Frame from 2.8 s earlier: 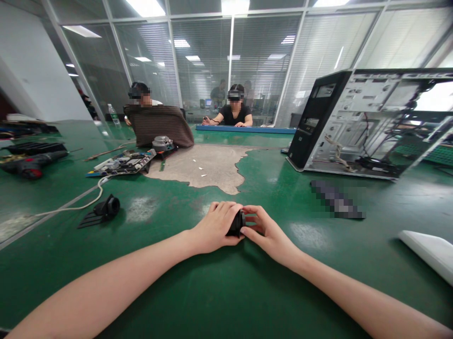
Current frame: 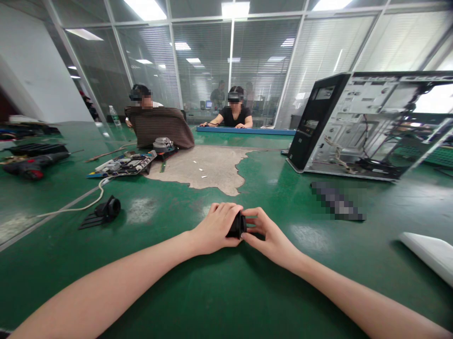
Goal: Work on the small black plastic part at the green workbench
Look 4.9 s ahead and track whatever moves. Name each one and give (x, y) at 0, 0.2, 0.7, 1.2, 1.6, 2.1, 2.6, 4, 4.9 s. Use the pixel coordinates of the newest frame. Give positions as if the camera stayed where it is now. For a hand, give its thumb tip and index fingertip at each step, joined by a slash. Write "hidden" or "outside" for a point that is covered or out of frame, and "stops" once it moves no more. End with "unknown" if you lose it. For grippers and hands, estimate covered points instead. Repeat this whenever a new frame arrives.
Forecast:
small black plastic part: (237, 225) (237, 225) (237, 225) (237, 225) (237, 224) (237, 224) (237, 225) (234, 211) (236, 224)
left hand: (239, 237)/(244, 212) (240, 237)/(245, 211) (239, 237)/(244, 211) (239, 236)/(245, 212) (240, 237)/(245, 211) (239, 237)/(244, 211) (239, 237)/(244, 211) (242, 222)/(234, 200) (234, 236)/(241, 210)
right hand: (244, 233)/(242, 217) (244, 232)/(244, 221) (244, 233)/(241, 217) (244, 232)/(241, 214) (245, 231)/(242, 219) (245, 232)/(244, 221) (245, 233)/(242, 219) (247, 229)/(247, 209) (242, 236)/(239, 217)

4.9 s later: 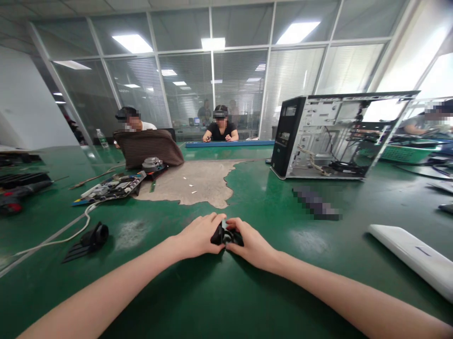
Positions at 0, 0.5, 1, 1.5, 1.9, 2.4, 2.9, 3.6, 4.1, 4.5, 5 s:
small black plastic part: (224, 235) (176, 255) (115, 281) (229, 224) (230, 231) (229, 232) (228, 228) (227, 228) (227, 228) (227, 229) (228, 225)
right hand: (230, 247)/(226, 228) outside/(117, 291) (116, 287)/(125, 263) (235, 227)/(232, 216) (235, 231)/(234, 224) (235, 237)/(233, 228) (234, 226)/(234, 220) (234, 234)/(232, 224) (233, 231)/(233, 223) (234, 238)/(230, 226) (234, 234)/(232, 222)

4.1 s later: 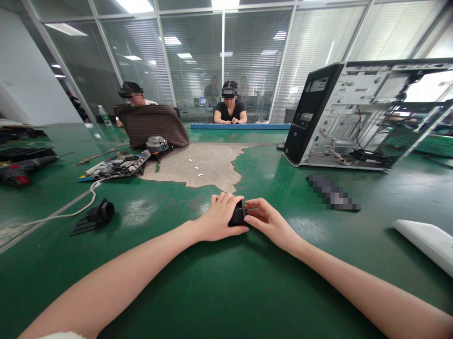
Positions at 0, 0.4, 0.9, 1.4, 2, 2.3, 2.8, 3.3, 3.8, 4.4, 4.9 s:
left hand: (248, 230)/(246, 200) (248, 232)/(246, 201) (247, 222)/(246, 198) (247, 221)/(244, 200) (246, 221)/(244, 200) (246, 220)/(244, 200) (249, 219)/(241, 200) (249, 216)/(241, 201) (248, 214)/(241, 200) (249, 216)/(240, 202) (247, 220)/(239, 202)

